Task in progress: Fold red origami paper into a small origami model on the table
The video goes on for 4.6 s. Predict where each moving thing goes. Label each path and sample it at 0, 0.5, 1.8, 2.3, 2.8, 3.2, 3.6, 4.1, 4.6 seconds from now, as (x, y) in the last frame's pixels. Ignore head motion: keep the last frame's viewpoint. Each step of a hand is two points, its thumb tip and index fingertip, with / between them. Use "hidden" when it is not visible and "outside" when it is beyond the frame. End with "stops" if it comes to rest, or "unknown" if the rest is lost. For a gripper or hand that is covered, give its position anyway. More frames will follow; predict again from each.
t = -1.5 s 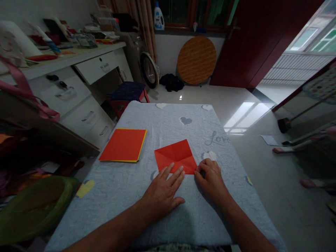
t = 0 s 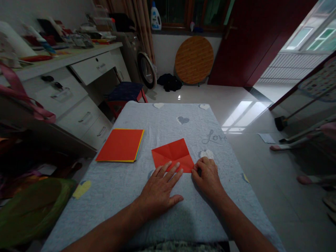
left hand: (180, 198)/(182, 171) (180, 197)/(182, 171) (182, 197)/(183, 170) (181, 195)/(182, 170) (179, 198)/(182, 172) (179, 197)/(178, 168) (170, 200)/(166, 168) (162, 201)/(160, 172) (160, 199)/(157, 173)
right hand: (195, 170)/(195, 173) (196, 170)/(196, 173) (195, 183)/(186, 177) (188, 194)/(179, 175) (188, 193)/(180, 175) (187, 192)/(180, 175) (174, 190)/(172, 173) (173, 190)/(172, 172) (199, 188)/(195, 175)

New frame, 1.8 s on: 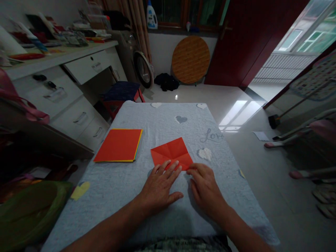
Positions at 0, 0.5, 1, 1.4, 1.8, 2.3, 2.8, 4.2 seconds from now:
left hand: (181, 195)/(182, 169) (180, 193)/(181, 168) (179, 195)/(181, 170) (179, 195)/(177, 167) (170, 198)/(165, 167) (162, 199)/(159, 171) (160, 197)/(157, 172) (166, 170)/(168, 169)
right hand: (194, 180)/(185, 175) (187, 192)/(178, 174) (187, 191)/(180, 173) (187, 189)/(179, 174) (174, 188)/(171, 171) (172, 188)/(172, 170) (197, 185)/(194, 173) (190, 168)/(182, 161)

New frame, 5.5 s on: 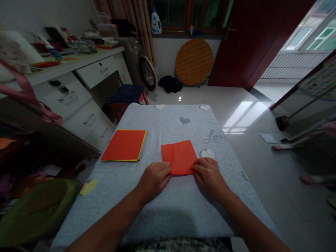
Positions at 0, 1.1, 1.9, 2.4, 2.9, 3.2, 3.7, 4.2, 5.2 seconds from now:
left hand: (172, 174)/(173, 175) (171, 161)/(169, 165) (170, 159)/(167, 162) (170, 159)/(167, 162) (170, 158)/(167, 161) (170, 158)/(168, 157) (173, 166)/(177, 164) (183, 195)/(184, 168) (182, 192)/(182, 169)
right hand: (194, 172)/(190, 172) (199, 171)/(199, 174) (199, 170)/(200, 175) (200, 170)/(200, 175) (199, 170)/(200, 175) (199, 170)/(200, 175) (199, 170)/(200, 174) (200, 170)/(201, 175) (179, 193)/(178, 172)

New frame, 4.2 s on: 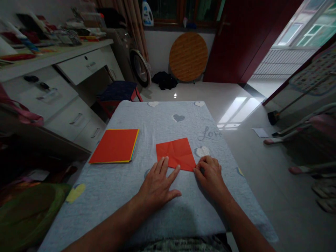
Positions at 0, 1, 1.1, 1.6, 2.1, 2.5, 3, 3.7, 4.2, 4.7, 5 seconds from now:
left hand: (179, 194)/(179, 167) (177, 191)/(177, 168) (177, 191)/(177, 168) (168, 188)/(168, 166) (162, 187)/(160, 167) (158, 181)/(157, 168) (160, 165)/(158, 143) (152, 164)/(156, 164) (165, 191)/(177, 169) (168, 178)/(171, 179) (166, 173)/(169, 173)
right hand: (196, 168)/(196, 172) (174, 193)/(173, 171) (173, 196)/(175, 170) (179, 199)/(179, 171) (195, 197)/(194, 174) (206, 180)/(202, 170) (193, 170)/(184, 166) (192, 162)/(184, 159) (188, 168)/(183, 166) (189, 170)/(183, 169) (190, 170)/(186, 171)

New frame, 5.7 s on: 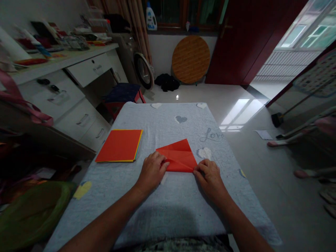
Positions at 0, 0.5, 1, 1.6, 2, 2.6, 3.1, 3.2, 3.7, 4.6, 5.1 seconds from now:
left hand: (167, 163)/(166, 165) (166, 161)/(164, 163) (166, 160)/(164, 163) (166, 160)/(164, 161) (168, 163)/(172, 166) (184, 198)/(182, 169) (186, 199)/(182, 169) (186, 198)/(183, 169) (185, 196)/(182, 170) (166, 192)/(164, 172) (165, 191)/(162, 171)
right hand: (196, 171)/(194, 174) (195, 169)/(195, 173) (196, 168)/(196, 173) (196, 168)/(197, 173) (196, 169)/(197, 174) (196, 169)/(197, 173) (197, 169)/(198, 173) (199, 169)/(199, 173) (192, 185)/(182, 175) (165, 190)/(167, 169) (199, 189)/(197, 175)

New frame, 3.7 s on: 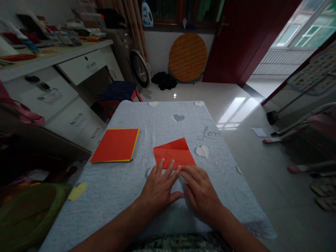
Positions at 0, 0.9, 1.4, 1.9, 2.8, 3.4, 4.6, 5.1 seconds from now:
red origami paper sheet: (174, 155) (175, 155) (175, 156) (174, 156) (176, 160) (177, 162) (176, 157) (176, 157)
left hand: (183, 194)/(180, 168) (164, 191)/(161, 171) (162, 190)/(159, 171) (156, 186)/(156, 169) (161, 171)/(166, 171) (168, 177)/(172, 179) (166, 164)/(163, 168) (165, 163)/(163, 167)
right hand: (190, 183)/(180, 174) (163, 189)/(165, 168) (197, 187)/(194, 173) (192, 172)/(189, 169) (189, 177)/(182, 169) (184, 174)/(182, 176) (197, 167)/(196, 170) (197, 166)/(197, 171)

